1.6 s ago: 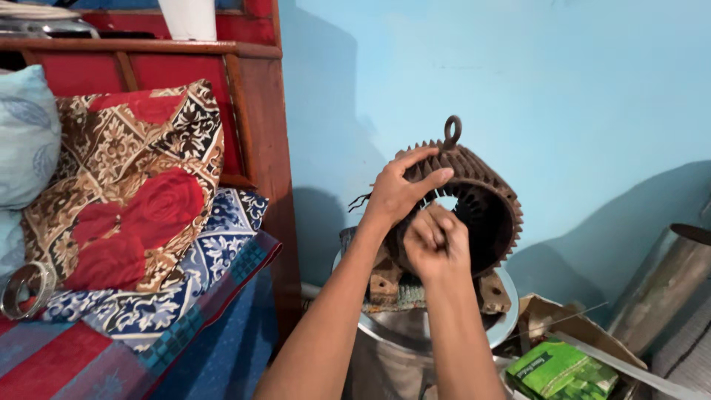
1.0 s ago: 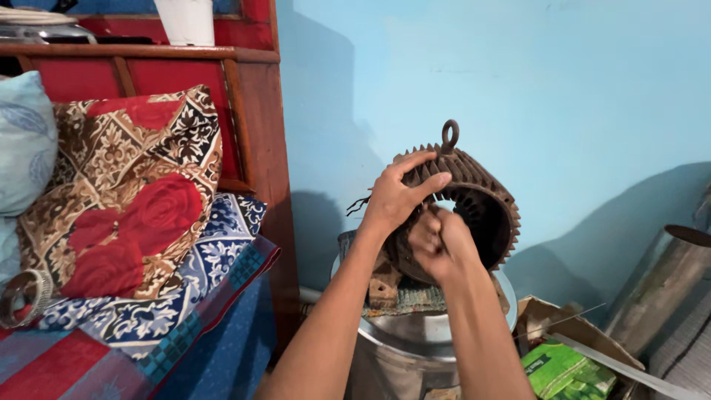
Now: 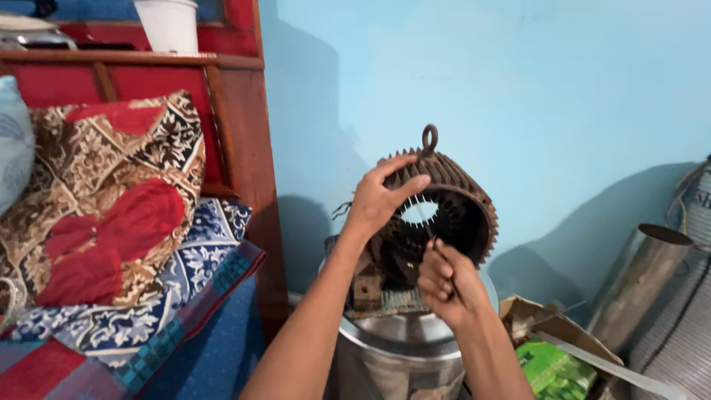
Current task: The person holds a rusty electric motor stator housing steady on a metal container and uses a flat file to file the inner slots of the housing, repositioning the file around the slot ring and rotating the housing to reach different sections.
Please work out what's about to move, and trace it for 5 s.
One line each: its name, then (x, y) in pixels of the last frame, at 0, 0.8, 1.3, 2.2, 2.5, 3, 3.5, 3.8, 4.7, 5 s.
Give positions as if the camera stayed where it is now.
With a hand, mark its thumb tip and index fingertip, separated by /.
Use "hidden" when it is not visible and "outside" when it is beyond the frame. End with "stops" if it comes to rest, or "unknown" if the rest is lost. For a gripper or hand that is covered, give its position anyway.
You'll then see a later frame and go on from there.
flat metal file: (430, 237) (427, 222) (426, 221) (428, 225) (430, 242) (422, 237) (421, 231) (421, 224) (434, 216) (427, 210)
left hand: (425, 182)/(414, 160) (425, 181)/(414, 161) (427, 184)/(415, 162) (427, 183)/(415, 162) (424, 183)/(412, 162) (422, 255)/(424, 267) (431, 246)/(435, 263) (423, 240)/(437, 252) (430, 215)/(438, 237) (429, 206)/(436, 238)
right hand: (436, 239)/(433, 247) (421, 210)/(431, 228) (425, 216)/(437, 235) (438, 214)/(446, 234) (435, 230)/(430, 240) (438, 263)/(422, 275) (457, 116)/(451, 135) (426, 134)/(415, 153) (410, 145)/(417, 167) (411, 144)/(415, 167)

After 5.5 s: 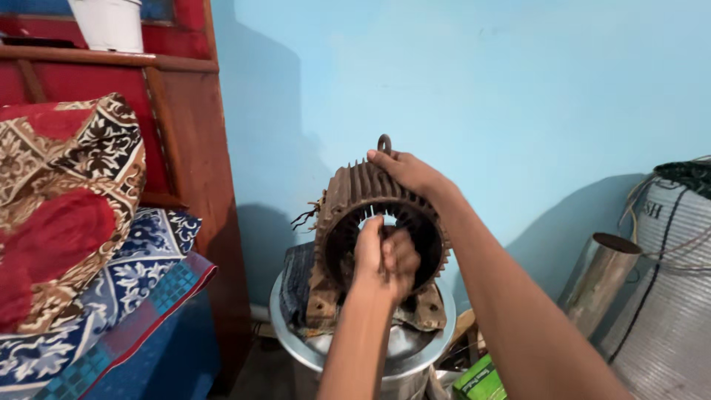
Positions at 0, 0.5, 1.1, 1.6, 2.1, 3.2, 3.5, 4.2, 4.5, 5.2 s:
flat metal file: (382, 240) (381, 273) (391, 222) (394, 230) (401, 230) (393, 221) (395, 229) (395, 234) (399, 240) (405, 255)
left hand: (382, 216)/(381, 243) (390, 302)/(384, 311) (392, 229)/(404, 243) (408, 221)/(406, 240) (411, 227)/(393, 245) (407, 239)/(395, 250) (409, 240)/(392, 248) (404, 233)/(397, 234) (408, 237)/(409, 239) (422, 261)/(410, 253)

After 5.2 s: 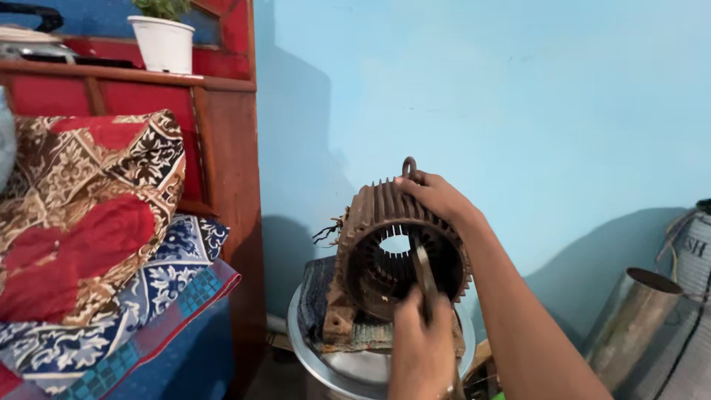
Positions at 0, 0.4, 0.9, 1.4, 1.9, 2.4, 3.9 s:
flat metal file: (424, 276) (420, 286) (409, 257) (415, 250) (422, 273) (418, 266) (404, 256)
small white insulation strip: (422, 254) (421, 297) (419, 249) (420, 256) (420, 264) (417, 257) (397, 264)
left hand: (441, 283)/(429, 274) (439, 306)/(435, 298) (421, 260)/(420, 259) (427, 257)/(423, 265) (435, 270)/(429, 272) (431, 266)/(421, 265) (412, 283)/(412, 280)

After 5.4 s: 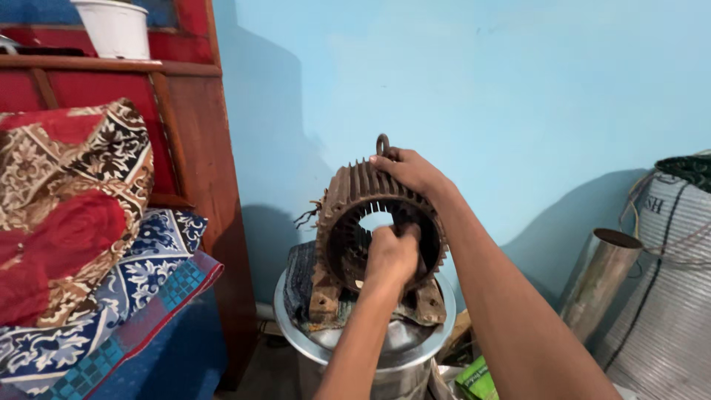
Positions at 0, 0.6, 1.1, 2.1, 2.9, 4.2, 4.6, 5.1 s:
left hand: (414, 231)/(401, 239) (419, 237)/(407, 245) (419, 226)/(402, 237) (421, 226)/(426, 234) (401, 221)/(403, 228) (411, 216)/(408, 221) (416, 224)/(399, 221) (414, 234)/(400, 226)

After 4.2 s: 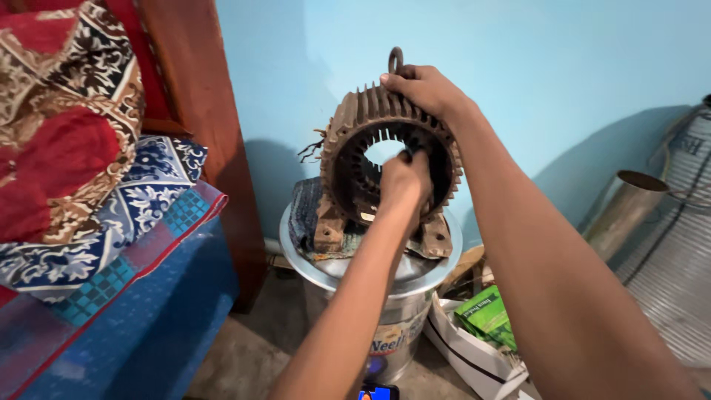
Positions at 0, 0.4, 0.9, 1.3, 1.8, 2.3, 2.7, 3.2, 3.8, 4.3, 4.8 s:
flat metal file: (410, 152) (411, 164) (410, 168) (409, 164) (414, 156) (421, 171) (422, 177) (416, 163) (419, 162) (421, 169) (428, 170)
left hand: (421, 149)/(417, 155) (426, 156)/(408, 154) (423, 167)/(408, 159) (418, 167)/(411, 160) (424, 161)/(415, 160) (437, 155)/(429, 154) (451, 178)/(439, 165) (440, 172)/(445, 168) (440, 168)/(437, 163) (448, 171)/(445, 161) (451, 188)/(429, 181)

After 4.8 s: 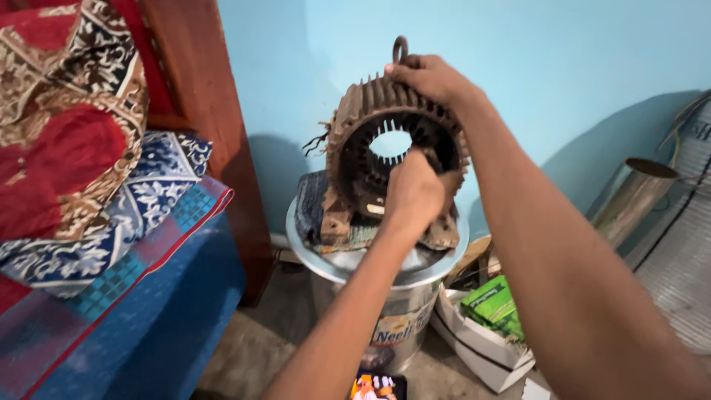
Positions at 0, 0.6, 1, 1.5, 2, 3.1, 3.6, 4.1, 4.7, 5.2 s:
flat metal file: (431, 160) (428, 155) (426, 156) (416, 165) (409, 174) (402, 168) (389, 163) (394, 167) (393, 156) (400, 165)
rusty motor stator housing: (397, 153) (395, 153) (395, 152) (389, 157) (385, 157) (376, 153) (376, 153) (375, 154) (370, 151) (372, 149)
left hand: (455, 178)/(432, 171) (444, 173)/(422, 167) (444, 174)/(423, 169) (433, 182)/(416, 170) (424, 196)/(401, 169) (412, 190)/(389, 167) (386, 195)/(384, 172) (405, 187)/(396, 171) (397, 177)/(395, 175) (406, 189)/(397, 198)
right hand: (387, 70)/(395, 78) (385, 71)/(394, 81) (386, 71)/(393, 83) (382, 74)/(391, 84) (377, 74)/(388, 82) (368, 68)/(380, 77) (371, 69)/(381, 81) (367, 69)/(378, 73) (363, 68)/(378, 67) (363, 66)/(372, 76)

